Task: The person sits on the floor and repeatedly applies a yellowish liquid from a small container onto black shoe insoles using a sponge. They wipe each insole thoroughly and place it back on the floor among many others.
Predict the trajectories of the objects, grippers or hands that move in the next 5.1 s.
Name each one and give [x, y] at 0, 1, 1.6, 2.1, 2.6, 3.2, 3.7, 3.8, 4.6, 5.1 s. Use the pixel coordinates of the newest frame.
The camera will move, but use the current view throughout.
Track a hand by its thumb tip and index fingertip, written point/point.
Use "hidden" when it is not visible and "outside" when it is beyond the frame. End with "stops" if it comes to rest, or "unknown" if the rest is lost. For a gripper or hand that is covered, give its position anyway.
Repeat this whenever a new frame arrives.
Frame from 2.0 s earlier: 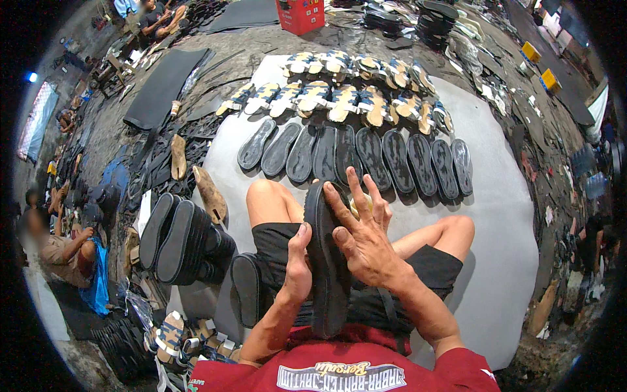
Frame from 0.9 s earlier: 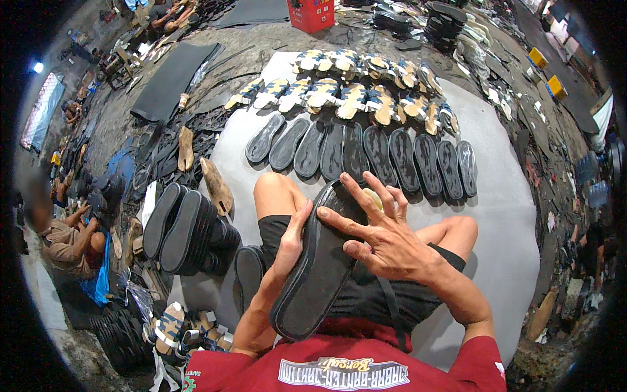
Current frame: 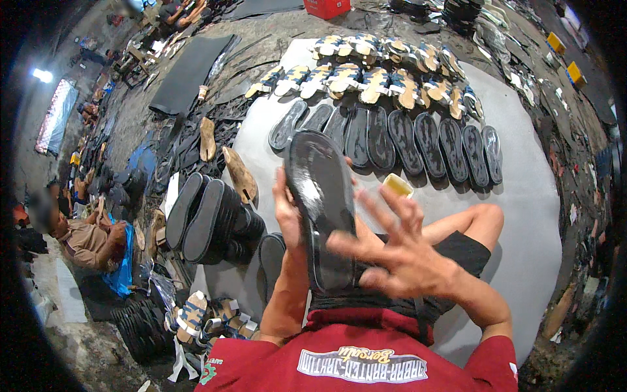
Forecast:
black shoe insole: [322, 208] [341, 194] [349, 203] [348, 203] [351, 206] [360, 226] [364, 207] [356, 209] [352, 242] [348, 257]
left hand: [277, 168]/[331, 152] [317, 193]/[350, 184] [321, 201]/[343, 187] [327, 199]/[349, 185] [326, 201]/[351, 192] [346, 210]/[366, 203] [314, 206]/[340, 175] [310, 205]/[328, 171] [314, 198]/[345, 175] [323, 190]/[357, 184]
right hand: [363, 262]/[344, 228] [421, 190]/[381, 191] [362, 224]/[351, 190] [354, 244]/[341, 212] [349, 265]/[329, 237] [363, 264]/[337, 245] [360, 241]/[384, 161] [351, 242]/[380, 162] [348, 234]/[340, 189] [360, 231]/[342, 199]

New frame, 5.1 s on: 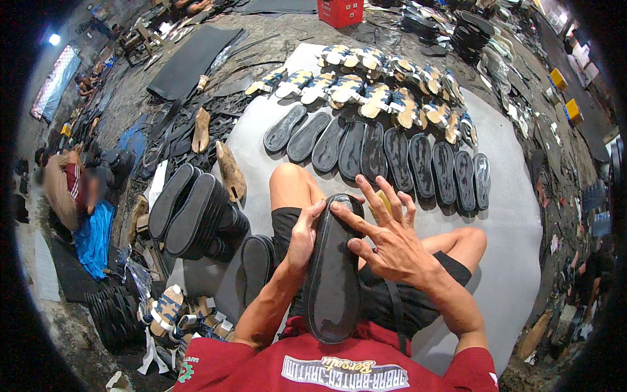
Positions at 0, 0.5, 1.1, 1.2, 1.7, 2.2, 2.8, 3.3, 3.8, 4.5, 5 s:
black shoe insole: [334, 268] [308, 235] [287, 219] [294, 214] [341, 236] [334, 244] [336, 243] [336, 237] [338, 239] [329, 233] [316, 225]
left hand: [316, 200]/[350, 197] [276, 178]/[312, 165] [264, 215]/[294, 206] [269, 207]/[302, 198] [311, 214]/[355, 212] [315, 217]/[358, 221] [317, 212]/[352, 213] [316, 206]/[349, 206] [328, 210]/[357, 209] [312, 207]/[345, 207] [295, 208]/[334, 205]
right hand: [349, 244]/[334, 211] [393, 211]/[384, 179] [399, 208]/[391, 206] [401, 213]/[393, 216] [364, 224]/[361, 187] [366, 225]/[363, 189] [355, 241]/[344, 210] [343, 258]/[328, 228] [335, 283]/[314, 258] [353, 260]/[337, 238] [396, 199]/[394, 188]

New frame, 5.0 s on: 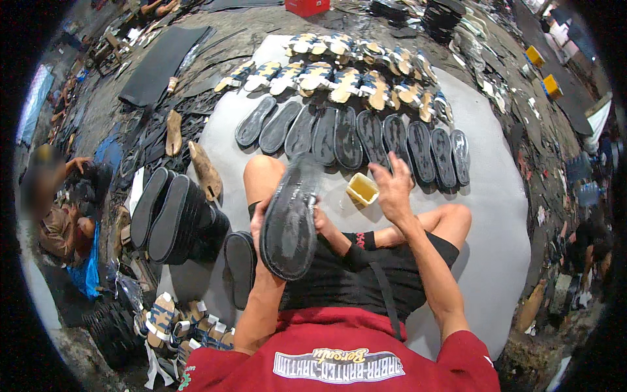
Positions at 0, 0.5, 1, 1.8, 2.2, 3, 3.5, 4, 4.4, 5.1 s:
black shoe insole: [291, 216] [287, 214] [310, 217] [303, 217] [305, 205] [317, 134] stops
black shoe insole: [239, 269] [239, 269] [239, 269] [239, 269] [239, 269] hidden hidden [239, 261] [217, 239] [343, 218]
left hand: [268, 201]/[307, 194] [262, 202]/[299, 189] [280, 201]/[317, 193] [278, 195]/[312, 188] [274, 192]/[312, 181] [303, 131]/[310, 125] [289, 123]/[285, 114] [256, 275]/[219, 263] [246, 259]/[205, 248] [288, 194]/[339, 185]
right hand: [371, 181]/[369, 170] [376, 200]/[373, 195] [336, 225]/[328, 192] [327, 241]/[315, 207] [399, 163]/[394, 139] [428, 205]/[424, 196] [396, 209]/[402, 195] [358, 203]/[359, 189] [374, 202]/[370, 204] [373, 191]/[345, 160]

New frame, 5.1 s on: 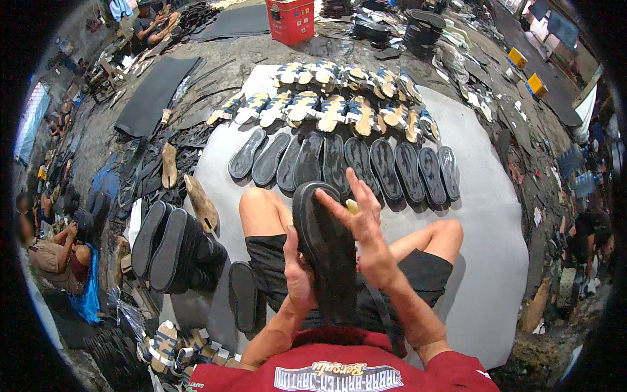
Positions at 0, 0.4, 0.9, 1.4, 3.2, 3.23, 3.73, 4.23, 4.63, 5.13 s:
black shoe insole: [326, 251] [317, 247] [321, 255] [325, 265] [283, 235] [278, 237] [260, 246] [308, 226] [300, 227] [307, 233]
left hand: [280, 227]/[329, 214] [311, 255]/[304, 208] [304, 240]/[325, 215] [300, 229]/[332, 219] [256, 207]/[291, 196] [248, 209]/[283, 196] [234, 234]/[270, 219] [285, 222]/[312, 211] [275, 224]/[306, 213] [291, 222]/[310, 214]
right hand: [358, 220]/[332, 191] [328, 253]/[332, 202] [323, 245]/[327, 199] [333, 239]/[328, 200] [354, 239]/[340, 210] [364, 216]/[353, 190] [362, 219]/[361, 212] [372, 228]/[325, 228] [332, 270]/[316, 237] [324, 263]/[308, 234]

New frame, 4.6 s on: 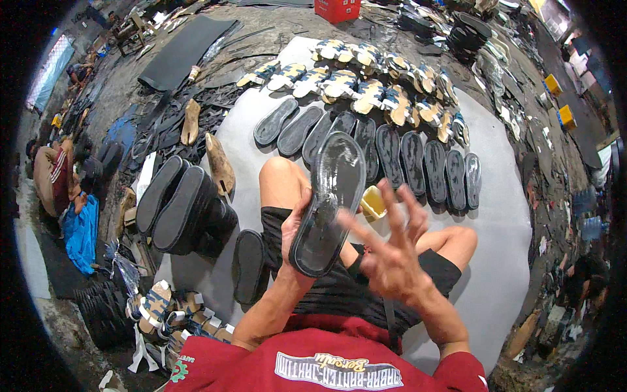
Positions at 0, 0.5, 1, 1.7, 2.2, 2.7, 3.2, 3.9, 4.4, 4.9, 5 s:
black shoe insole: [328, 204] [337, 211] [337, 212] [345, 224] [347, 215] [332, 240] [331, 257] [323, 250] [314, 225] [312, 216] [319, 217]
left hand: [302, 197]/[336, 190] [319, 197]/[342, 193] [317, 196]/[343, 192] [329, 218]/[350, 205] [297, 201]/[327, 175] [294, 198]/[328, 171] [311, 189]/[348, 178] [309, 178]/[347, 178] [276, 204]/[311, 200] [286, 200]/[326, 192] [293, 201]/[334, 194]
right hand: [357, 255]/[345, 217] [346, 246]/[334, 213] [339, 258]/[323, 229] [336, 277]/[311, 260] [344, 251]/[365, 180] [328, 240]/[326, 193] [342, 232]/[333, 192] [331, 275]/[310, 248] [377, 212]/[375, 202] [400, 208]/[389, 205] [417, 193]/[379, 195]

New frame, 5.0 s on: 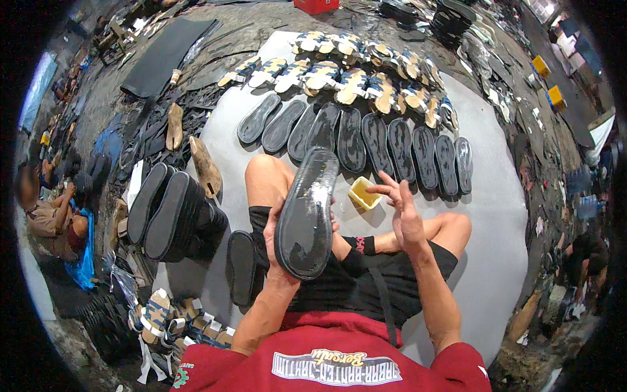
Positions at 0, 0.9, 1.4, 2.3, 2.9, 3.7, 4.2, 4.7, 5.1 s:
black shoe insole: [307, 214] [320, 220] [321, 221] [326, 223] [312, 211] [284, 115] [296, 131] stops
left hand: [279, 199]/[321, 189] [295, 201]/[330, 194] [297, 198]/[330, 194] [297, 197]/[326, 194] [285, 195]/[322, 191] [271, 108]/[283, 105] [283, 119]/[290, 116] [238, 232]/[219, 215] [253, 278]/[221, 268]
right hand: [407, 182]/[368, 186] [334, 224]/[327, 190] [329, 237]/[314, 208] [331, 281]/[305, 270] [322, 276]/[298, 261] [455, 223]/[445, 206] [455, 243]/[444, 229] [369, 211]/[371, 197] [371, 203]/[370, 191]

